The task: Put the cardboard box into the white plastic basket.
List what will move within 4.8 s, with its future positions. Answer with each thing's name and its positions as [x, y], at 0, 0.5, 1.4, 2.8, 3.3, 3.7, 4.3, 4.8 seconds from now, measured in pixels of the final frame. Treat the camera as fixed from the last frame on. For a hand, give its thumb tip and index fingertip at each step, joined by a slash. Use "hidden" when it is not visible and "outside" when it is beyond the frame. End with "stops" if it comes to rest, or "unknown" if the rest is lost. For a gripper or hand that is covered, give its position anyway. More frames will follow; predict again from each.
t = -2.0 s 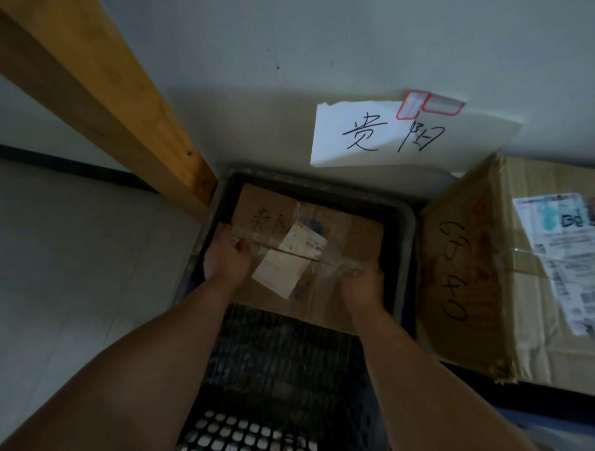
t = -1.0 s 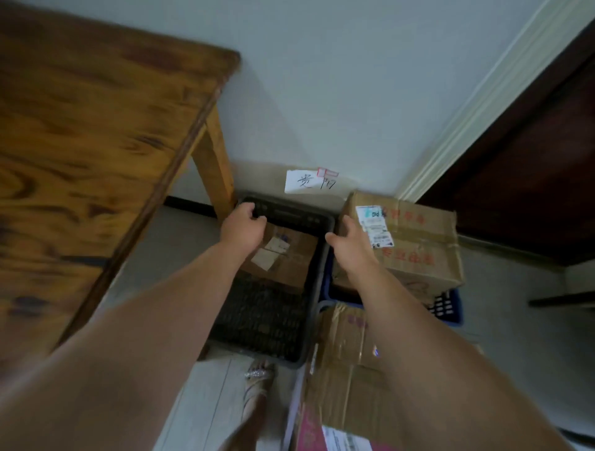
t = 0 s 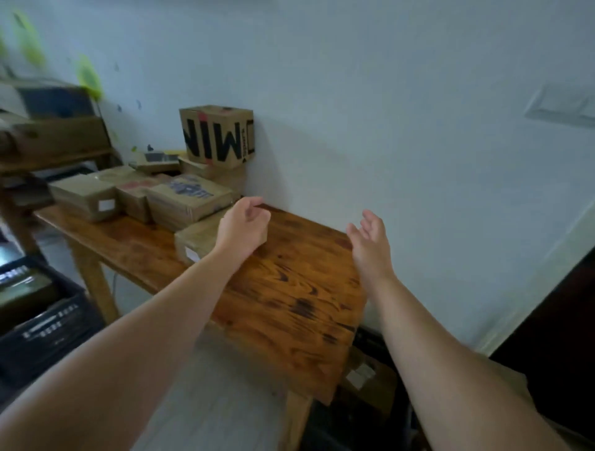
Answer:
cardboard box with blue SHARKFIT print: [190, 200] [190, 200] [180, 197] [165, 171] [152, 171] [144, 165] [161, 164] [195, 176]
left hand: [264, 208]/[261, 197] [124, 174]/[124, 165] [146, 163]/[149, 159] [130, 150]/[141, 146] [106, 141]/[129, 146] [116, 134]/[125, 136] [129, 148]/[136, 139] [168, 153]/[175, 152]
right hand: [349, 222]/[363, 210] [204, 184]/[224, 175] [196, 181]/[215, 180] [180, 162]/[185, 164] [178, 160]/[185, 169] [157, 154]/[176, 163] [172, 170]/[192, 174] [195, 185]/[226, 199]

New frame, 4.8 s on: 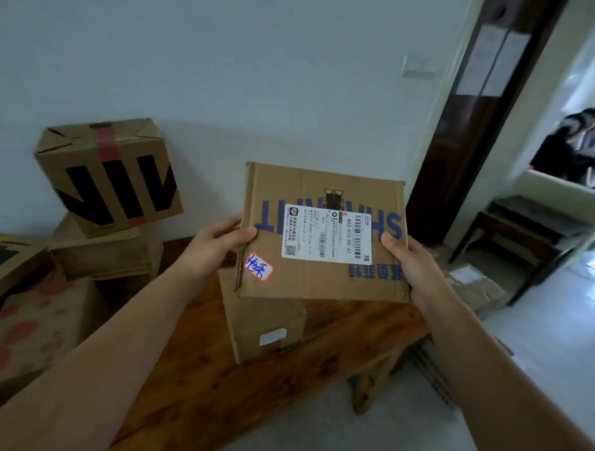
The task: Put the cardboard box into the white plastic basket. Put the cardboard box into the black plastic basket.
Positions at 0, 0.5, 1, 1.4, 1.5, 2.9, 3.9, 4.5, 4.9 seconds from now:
cardboard box with blue SHARKFIT print: [324, 233] [516, 263] [548, 270] [544, 269] [540, 273] [502, 343] [492, 345] stops
left hand: [256, 228]/[257, 222] [480, 251]/[475, 244] [516, 253]/[514, 248] [520, 254]/[510, 249] [519, 259]/[509, 254] [495, 342]/[486, 340] [493, 305]/[474, 305] [481, 239]/[460, 236] [438, 244]/[410, 241]
right hand: [380, 237]/[377, 234] outside/[581, 270] outside [594, 260]/[589, 262] [587, 262]/[584, 264] [521, 323]/[520, 326] [524, 299]/[519, 297] [490, 224]/[479, 219] [431, 223]/[413, 213]

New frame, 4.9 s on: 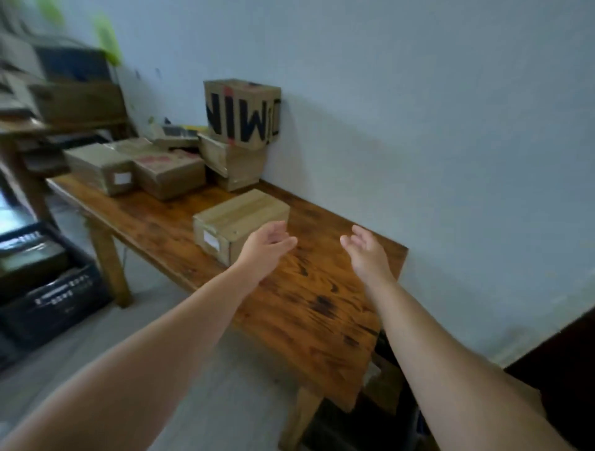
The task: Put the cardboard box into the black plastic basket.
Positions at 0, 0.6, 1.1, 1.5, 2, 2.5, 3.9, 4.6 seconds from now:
long cardboard box with red-edged shipping label: [237, 223] [237, 223] [237, 223] [237, 223] [241, 219] [237, 169] [228, 162] [248, 179]
left hand: [295, 234]/[286, 220] [138, 160]/[137, 152] [179, 152]/[182, 149] [209, 189]/[214, 188] [221, 200]/[225, 205] [217, 146]/[221, 162] [201, 141]/[223, 141] [216, 157]/[238, 166]
right hand: [341, 237]/[351, 226] [203, 170]/[219, 166] [227, 169]/[244, 168] [249, 216]/[273, 223] [246, 212]/[257, 226] [211, 176]/[258, 157] [235, 131]/[262, 144] [242, 171]/[266, 181]

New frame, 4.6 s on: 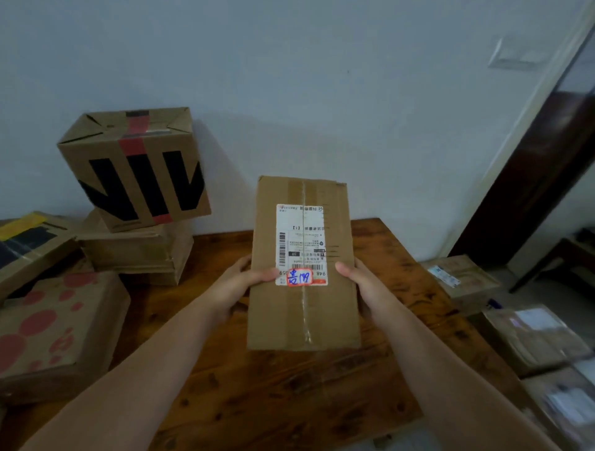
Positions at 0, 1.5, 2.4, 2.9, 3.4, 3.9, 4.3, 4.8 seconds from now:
long cardboard box with red-edged shipping label: [303, 264] [517, 253] [472, 277] [437, 328] [417, 359] [406, 368] [407, 374] [413, 372]
left hand: [284, 273]/[266, 254] [508, 251]/[493, 251] [445, 283]/[442, 285] [408, 332]/[414, 333] [390, 363]/[383, 364] [382, 373]/[370, 371] [385, 379]/[374, 382] [410, 346]/[398, 347]
right hand: [329, 267]/[329, 253] [539, 266]/[540, 258] [502, 263]/[497, 266] [457, 317]/[453, 313] [431, 350]/[435, 346] [421, 364]/[426, 355] [423, 369]/[427, 358] [432, 339]/[432, 335]

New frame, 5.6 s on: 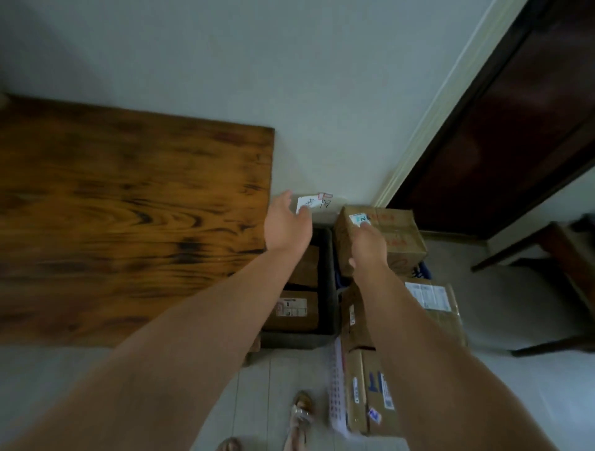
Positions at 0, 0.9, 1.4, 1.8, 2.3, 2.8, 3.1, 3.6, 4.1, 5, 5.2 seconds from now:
left hand: [300, 205]/[287, 188] outside outside outside outside outside outside outside outside outside outside
right hand: [354, 229]/[353, 224] outside outside outside outside outside outside outside outside outside outside

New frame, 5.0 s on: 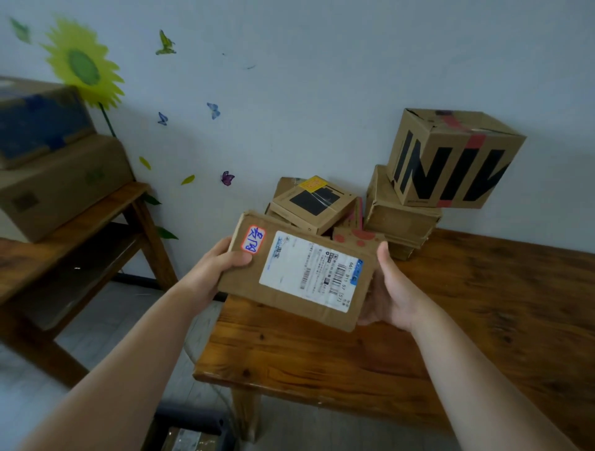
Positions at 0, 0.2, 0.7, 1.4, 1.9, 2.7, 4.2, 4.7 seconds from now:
small cardboard box with blue-and-white label: [299, 271] [292, 252] [314, 224] [353, 263] [590, 331] outside [591, 371] [542, 359]
left hand: [257, 260]/[253, 240] [248, 248]/[244, 243] [280, 246]/[253, 238] [325, 260]/[320, 250] [551, 313]/[530, 296] outside [580, 368]/[571, 365] [529, 359]/[523, 352]
right hand: [382, 243]/[337, 267] [356, 268]/[339, 247] [334, 244]/[332, 228] [382, 269]/[369, 260] outside/[587, 328] outside outside/[588, 365] [553, 366]/[544, 354]

